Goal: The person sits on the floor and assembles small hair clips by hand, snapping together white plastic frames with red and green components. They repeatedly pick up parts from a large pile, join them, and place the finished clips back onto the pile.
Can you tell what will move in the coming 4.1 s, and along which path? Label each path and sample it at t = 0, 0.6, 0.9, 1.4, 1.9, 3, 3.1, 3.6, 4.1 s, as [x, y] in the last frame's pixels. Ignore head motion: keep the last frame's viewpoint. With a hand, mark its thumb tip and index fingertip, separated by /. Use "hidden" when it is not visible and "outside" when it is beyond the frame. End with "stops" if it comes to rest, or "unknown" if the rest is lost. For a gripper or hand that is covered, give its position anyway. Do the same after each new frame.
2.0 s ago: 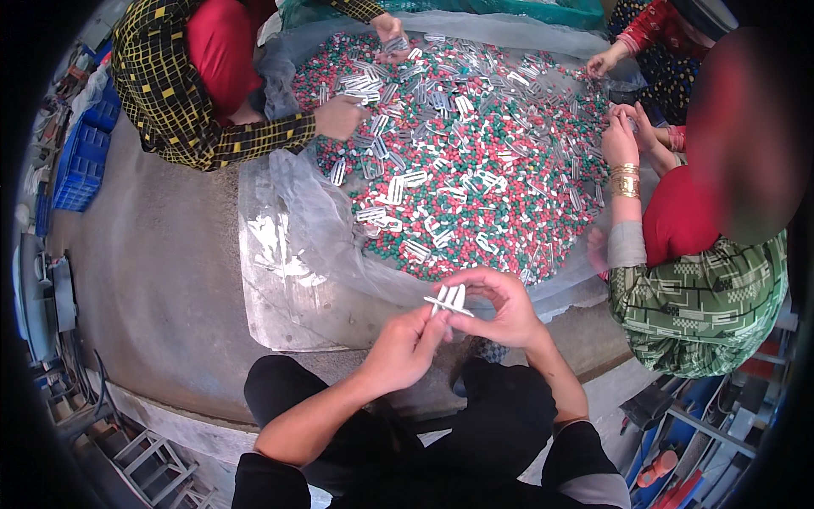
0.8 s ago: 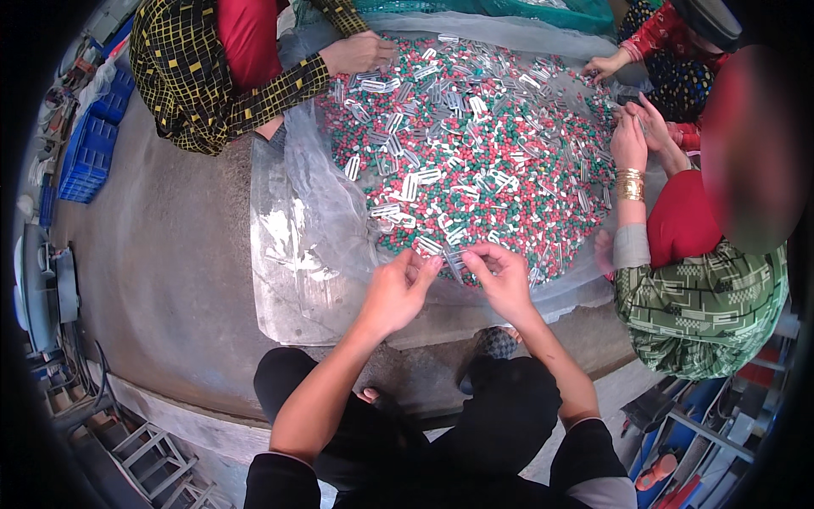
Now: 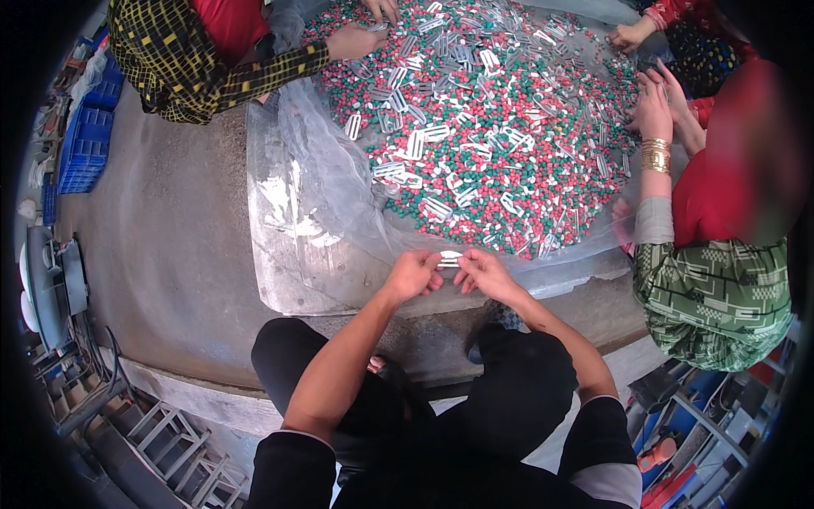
silver slotted metal clip: [449, 260] [449, 270] [445, 263] [445, 266] [447, 265] [497, 271] [496, 283] [468, 282] [459, 271]
silver slotted metal clip: [449, 262] [450, 270] [446, 263] [446, 266] [448, 265] [495, 274] [494, 286] [468, 282] [461, 272]
left hand: [439, 252]/[440, 267] [436, 266]/[439, 282] [433, 255]/[437, 267] [435, 264]/[441, 273] [435, 264]/[442, 272] [495, 293]/[474, 246] [491, 309]/[474, 262] [466, 299]/[446, 269] [468, 289]/[452, 265]
right hand: [460, 256]/[455, 264] [459, 266]/[454, 277] [456, 257]/[449, 267] [457, 258]/[453, 271] [458, 261]/[451, 268] [505, 296]/[505, 245] [504, 306]/[503, 253] [463, 300]/[471, 245] [474, 270]/[462, 248]

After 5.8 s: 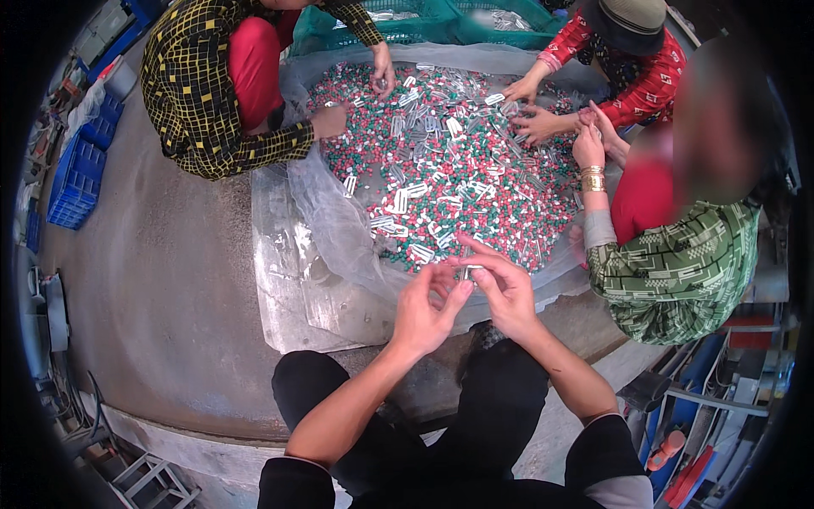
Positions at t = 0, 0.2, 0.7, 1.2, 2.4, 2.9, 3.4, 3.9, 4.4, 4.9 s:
silver slotted metal clip: [467, 274] [463, 264] [454, 268] [453, 285] [438, 294] [445, 303] [444, 280] [453, 306] [458, 313] [445, 280]
silver slotted metal clip: [469, 272] [470, 268] [463, 274] [461, 295] [448, 293] [452, 300] [450, 281] [458, 302] [463, 308] [446, 280]
left hand: [468, 284]/[456, 273] [474, 284]/[457, 256] [460, 284]/[450, 261] [459, 305]/[452, 274] [421, 296]/[421, 279] [429, 304]/[426, 285] [429, 280]/[428, 277] [461, 337]/[461, 272] [461, 331]/[452, 291] [438, 295]/[430, 292]
right hand: [474, 271]/[459, 262] [475, 272]/[460, 263] [468, 275]/[457, 251] [460, 295]/[448, 264] [440, 317]/[431, 271] [445, 321]/[436, 278] [451, 299]/[445, 279] [465, 286]/[462, 300] [465, 280]/[456, 300] [448, 301]/[456, 258]

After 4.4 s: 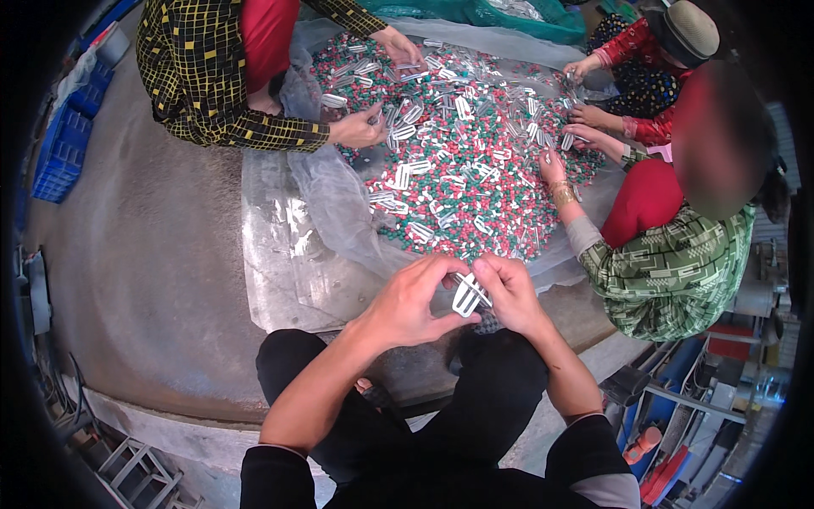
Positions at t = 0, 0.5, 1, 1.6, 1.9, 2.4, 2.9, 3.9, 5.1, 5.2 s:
silver slotted metal clip: [468, 295] [457, 260] [444, 253] [439, 232] hidden hidden hidden hidden [462, 229] [462, 226]
silver slotted metal clip: [473, 290] [459, 260] [447, 257] hidden hidden hidden hidden hidden [464, 229] [463, 229]
left hand: [470, 314]/[464, 272] [448, 276]/[441, 272] [437, 267]/[431, 266] [441, 232]/[435, 228] [452, 226]/[450, 218] [444, 217]/[448, 236] [448, 218]/[455, 232] [463, 230]/[449, 214] [441, 219]/[448, 212] [444, 220]/[448, 211]
right hand: [477, 262]/[464, 282] [460, 283]/[470, 237] [450, 271]/[467, 262] [446, 248]/[459, 253] [453, 244]/[465, 251] [451, 238]/[461, 247] [450, 242]/[460, 248] [467, 242]/[475, 244] stops

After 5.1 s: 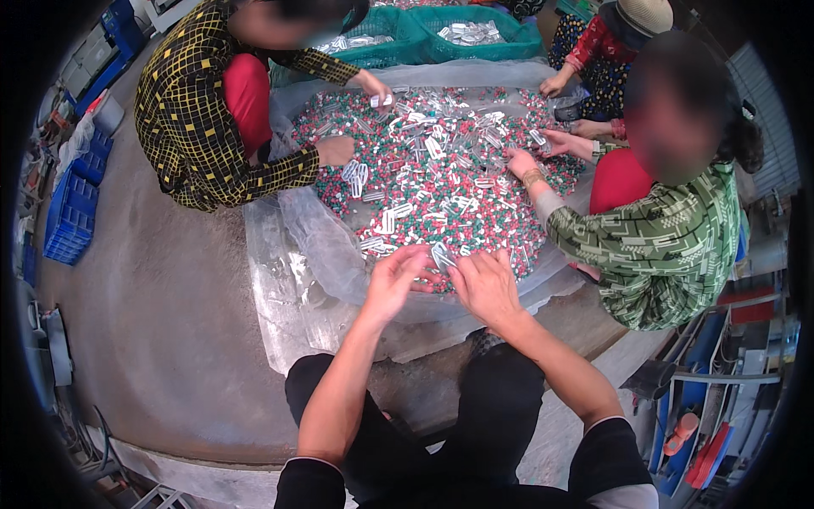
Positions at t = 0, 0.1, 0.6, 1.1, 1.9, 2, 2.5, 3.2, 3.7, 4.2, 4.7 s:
silver slotted metal clip: [441, 260] [441, 257] [438, 264] [449, 272] [453, 300] [456, 303] [458, 299] [457, 312] [438, 301] [427, 278] [453, 260]
silver slotted metal clip: [443, 260] [442, 259] [439, 266] [451, 272] [455, 301] [457, 304] [459, 296] [457, 310] [480, 279] [479, 274] [455, 259]
left hand: [420, 254]/[428, 247] [423, 254]/[427, 246] [429, 251]/[430, 245] [463, 290]/[450, 248] [458, 318]/[458, 263] [457, 322]/[461, 266] [444, 301]/[435, 305] [445, 293]/[448, 315] [427, 305]/[420, 318] [417, 296]/[417, 299] [442, 271]/[444, 275]
right hand: [450, 272]/[462, 273] [445, 272]/[459, 273] [445, 269]/[460, 271] [459, 264]/[453, 278] [456, 293]/[463, 315] [457, 296]/[462, 317] [465, 295]/[467, 303] [454, 338]/[440, 285] [479, 288]/[463, 284] [476, 279]/[467, 278] [459, 263]/[470, 271]

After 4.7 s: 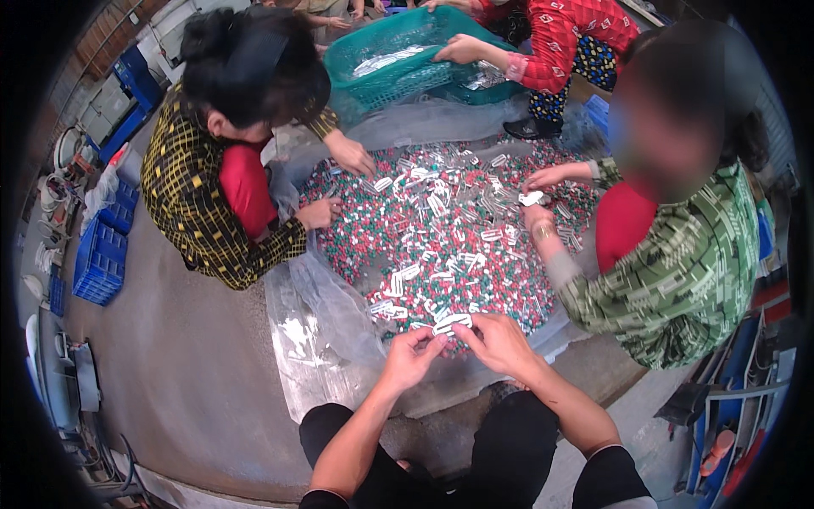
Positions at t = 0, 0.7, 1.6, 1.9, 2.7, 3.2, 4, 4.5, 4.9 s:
silver slotted metal clip: [452, 324] [443, 187] hidden hidden hidden hidden hidden hidden hidden
silver slotted metal clip: [454, 323] [443, 187] hidden hidden hidden hidden hidden hidden hidden
pair of silver slotted clips: hidden hidden hidden hidden [535, 312] [501, 290] [436, 280] [411, 297] [425, 296]
left hand: [441, 336]/[445, 338] [433, 189]/[439, 193] [453, 116]/[437, 121] [434, 233]/[423, 220] [426, 346]/[427, 320] [433, 319]/[432, 300] [422, 299]/[416, 286] [379, 269]/[381, 288] [400, 284]/[407, 295]
right hand: [455, 329]/[471, 334] [482, 331]/[488, 307] [480, 334]/[487, 314] [481, 330]/[488, 312] [540, 317]/[544, 313] [507, 301]/[509, 293] [438, 286]/[435, 260] [441, 294]/[436, 289] [434, 289]/[435, 283]

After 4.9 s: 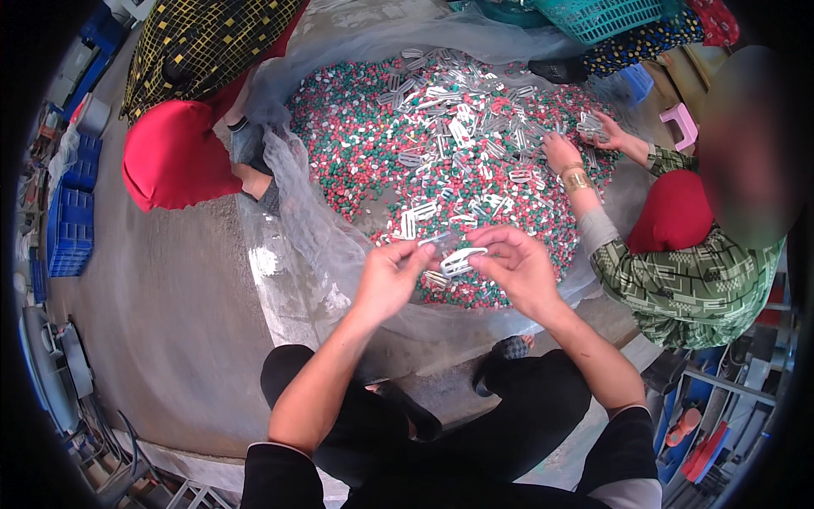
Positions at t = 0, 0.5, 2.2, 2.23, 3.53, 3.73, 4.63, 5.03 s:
pair of silver slotted clips: [458, 258] [438, 250] hidden hidden hidden hidden hidden hidden
silver slotted metal clip: hidden hidden hidden hidden [366, 214] [366, 214] [348, 256] [351, 252]
silver slotted metal clip: hidden hidden hidden hidden hidden hidden [421, 173] [440, 167]
left hand: [428, 242]/[433, 253] [433, 252]/[438, 252] outside outside [357, 241]/[345, 210] [366, 255]/[359, 223] [324, 250]/[328, 235] [350, 259]/[337, 251]
right hand: [474, 255]/[476, 246] [455, 250]/[454, 228] [500, 253]/[510, 227] [500, 254]/[509, 226] [418, 177]/[432, 138] [373, 193]/[366, 166] [429, 179]/[424, 165] [447, 162]/[444, 139]

